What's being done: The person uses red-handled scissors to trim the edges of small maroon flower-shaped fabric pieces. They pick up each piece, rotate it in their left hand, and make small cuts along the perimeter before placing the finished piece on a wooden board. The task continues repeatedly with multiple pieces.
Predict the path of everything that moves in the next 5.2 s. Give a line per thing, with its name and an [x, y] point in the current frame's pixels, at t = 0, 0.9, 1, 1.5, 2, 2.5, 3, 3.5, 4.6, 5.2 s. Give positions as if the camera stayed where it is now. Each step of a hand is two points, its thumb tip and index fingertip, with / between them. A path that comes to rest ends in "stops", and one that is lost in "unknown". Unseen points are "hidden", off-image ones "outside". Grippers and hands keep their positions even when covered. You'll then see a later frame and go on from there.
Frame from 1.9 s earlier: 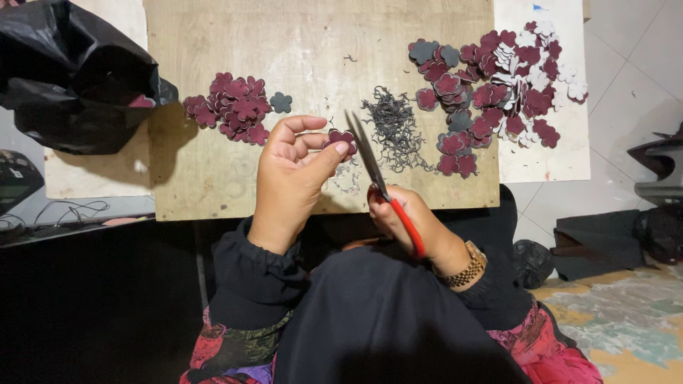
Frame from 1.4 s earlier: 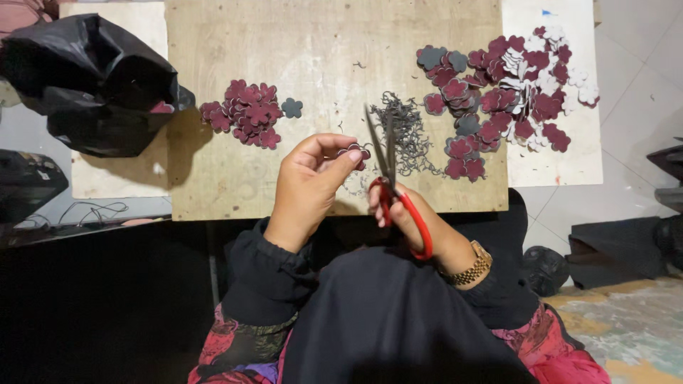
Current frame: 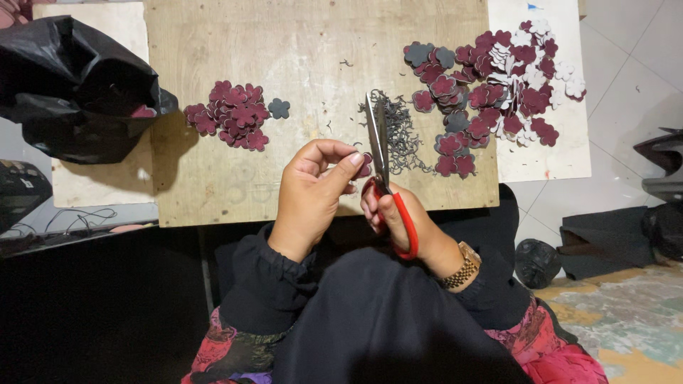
red-handled scissors: [384, 179] [375, 192] [375, 192] [379, 191] [375, 193] [385, 182] [447, 147] [448, 143] [461, 148] [503, 155]
maroon fabric flower piece: [361, 165] [345, 166] [343, 167] [344, 168] [345, 175] [344, 168] [341, 160] [267, 133] hidden hidden
pile of dark fabric trimmings: [396, 131] [396, 131] [396, 131] [396, 131] [396, 131] [396, 131] [396, 131] [396, 131] [396, 131] [425, 126]
left hand: [355, 161]/[353, 153] [348, 169]/[331, 139] [349, 169]/[330, 142] [342, 166]/[340, 159] [345, 172]/[341, 166] [339, 168]/[340, 161] [323, 157]/[332, 146] [257, 129]/[256, 125] [379, 199]/[329, 130] [441, 149]/[420, 112]
right hand: [386, 202]/[371, 210] [380, 219]/[372, 218] [379, 220]/[373, 220] [385, 214]/[369, 219] [380, 221]/[372, 222] [388, 203]/[383, 212] [456, 153]/[425, 168] [456, 146]/[426, 162] [477, 154]/[434, 172] [522, 159]/[472, 167]

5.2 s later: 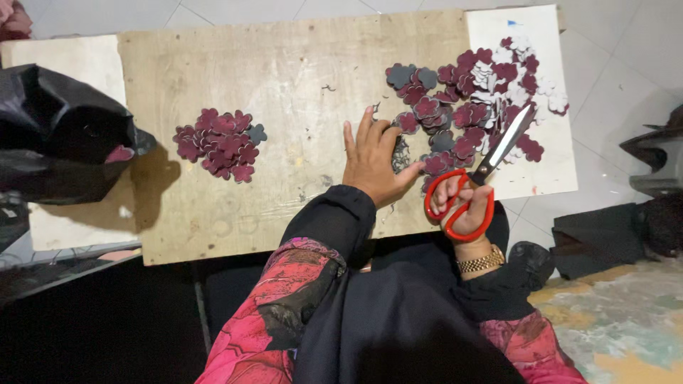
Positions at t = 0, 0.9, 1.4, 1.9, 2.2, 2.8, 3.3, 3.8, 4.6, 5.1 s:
red-handled scissors: [480, 174] [453, 170] [448, 99] [438, 135] [423, 163] [366, 213] [366, 209] [362, 202] [359, 205] [356, 209]
maroon fabric flower piece: [407, 123] [374, 114] [364, 133] [359, 171] [346, 166] [339, 170] [337, 173] [336, 173] [325, 171] [314, 173]
pile of dark fabric trimmings: [397, 155] [378, 172] stops
left hand: [420, 167]/[398, 131] [375, 122]/[380, 116] [369, 146]/[367, 142] [353, 171]/[360, 161] [339, 167]/[345, 158] [334, 175]/[325, 168] [336, 180]/[324, 181] [334, 178]/[320, 182] [320, 173]/[309, 168] [314, 173]/[301, 166]
right hand: [498, 179]/[451, 185] [429, 166]/[421, 182] [384, 142]/[405, 131] [379, 169]/[395, 162] [377, 190]/[388, 186] [347, 247]/[343, 222] [351, 238]/[344, 223] [358, 224]/[348, 226] [354, 229]/[352, 234] [353, 236]/[354, 243]

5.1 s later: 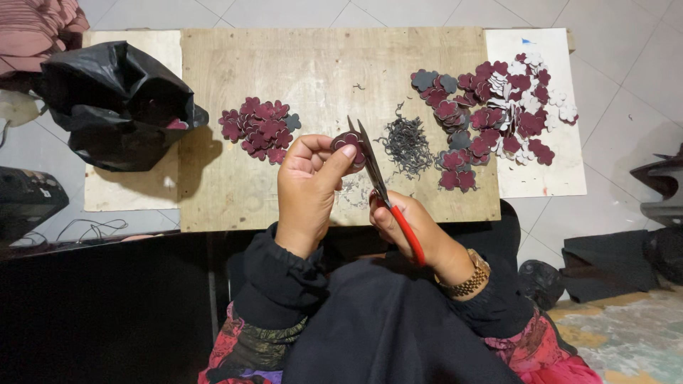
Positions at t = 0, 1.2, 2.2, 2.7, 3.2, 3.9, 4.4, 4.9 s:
maroon fabric flower piece: [348, 151] [351, 168] [357, 171] [368, 182] [378, 177] [382, 174] [378, 177] [370, 175]
left hand: [348, 151]/[336, 146] [347, 173]/[330, 154] [350, 173]/[343, 165] [363, 185]/[357, 180] [369, 178]/[367, 181] [375, 178]/[372, 184] [372, 177]/[369, 185] [369, 173]/[368, 173]
right hand: [378, 211]/[376, 223] [381, 220]/[373, 228] [387, 221]/[376, 229] [395, 228]/[359, 215] [398, 221]/[370, 219] [394, 211]/[376, 211] [400, 222]/[372, 222] [389, 219]/[372, 216]

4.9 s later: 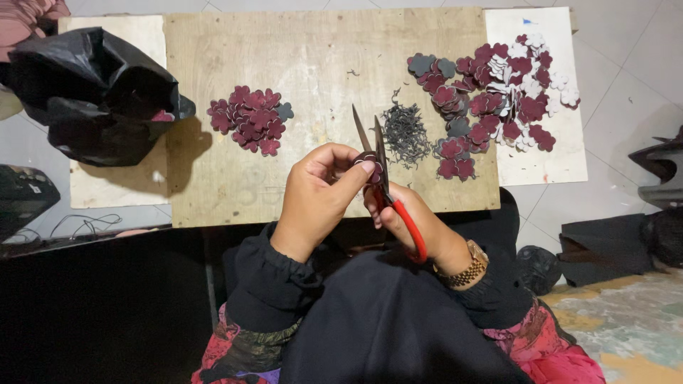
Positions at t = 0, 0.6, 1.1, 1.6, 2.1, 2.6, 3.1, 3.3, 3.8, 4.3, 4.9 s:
maroon fabric flower piece: [368, 169] [372, 167] [371, 165] [362, 162] [353, 159] [347, 157] [337, 146] [336, 143] [340, 148] [349, 153] [343, 148]
left hand: [367, 167]/[366, 166] [367, 164]/[366, 166] [365, 163]/[366, 165] [357, 159]/[358, 157] [347, 152]/[348, 151] [341, 147]/[341, 148] [343, 148]/[337, 141] [340, 148]/[333, 136] [344, 152]/[337, 143] [353, 157]/[348, 147] [343, 156]/[331, 137]
right hand: [388, 214]/[370, 211] [387, 208]/[371, 210] [384, 206]/[372, 212] [382, 206]/[374, 213] [377, 202]/[375, 213] [376, 201]/[379, 215] [372, 202]/[378, 217] [372, 203]/[378, 218] [374, 206]/[373, 218] stops

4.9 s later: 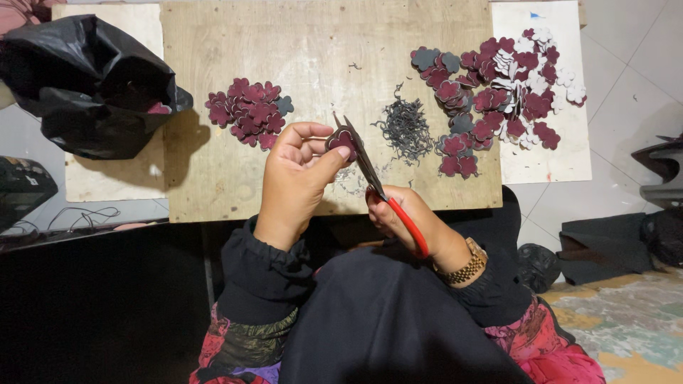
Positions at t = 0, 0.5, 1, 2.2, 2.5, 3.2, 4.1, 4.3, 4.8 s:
red-handled scissors: [374, 182] [372, 185] [374, 184] [385, 179] [384, 179] [380, 181] [382, 169] [383, 167] [385, 147]
maroon fabric flower piece: [343, 144] [347, 152] [354, 155] [375, 163] [370, 163] [360, 164] [360, 152] [361, 151] [360, 121]
left hand: [343, 152]/[331, 133] [344, 157]/[326, 135] [345, 155]/[341, 150] [372, 165]/[368, 171] [366, 163]/[363, 164] [355, 162]/[355, 161] [360, 152]/[362, 146] [360, 149]/[362, 142] [359, 117]/[361, 110]
right hand: [377, 205]/[377, 217] [380, 214]/[377, 221] [384, 212]/[374, 218] [387, 204]/[371, 204] [388, 203]/[375, 207] [383, 207]/[374, 212] [387, 201]/[377, 204] [389, 200]/[380, 205] [391, 173]/[384, 185]

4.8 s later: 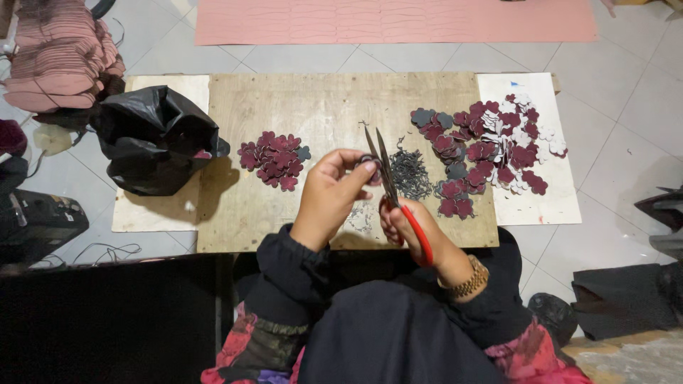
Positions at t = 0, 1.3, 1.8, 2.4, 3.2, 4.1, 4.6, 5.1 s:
red-handled scissors: [391, 192] [387, 177] [384, 183] [386, 183] [385, 183] [387, 186] [394, 188] [397, 185]
maroon fabric flower piece: [369, 170] [362, 144] [356, 143] [363, 147] [363, 145] [373, 156] [385, 166] [390, 170]
left hand: [369, 166]/[370, 161] [362, 144]/[356, 135] [355, 142]/[351, 138] [363, 148]/[355, 141] [359, 147]/[343, 127] [366, 159]/[348, 136] [379, 168]/[371, 163] [387, 172]/[381, 175]
right hand: [396, 213]/[390, 225] [390, 199]/[384, 212] [385, 204]/[381, 216] [389, 206]/[378, 213] [388, 204]/[384, 214] [394, 208]/[384, 216] [404, 210]/[383, 217] [399, 206]/[378, 204]

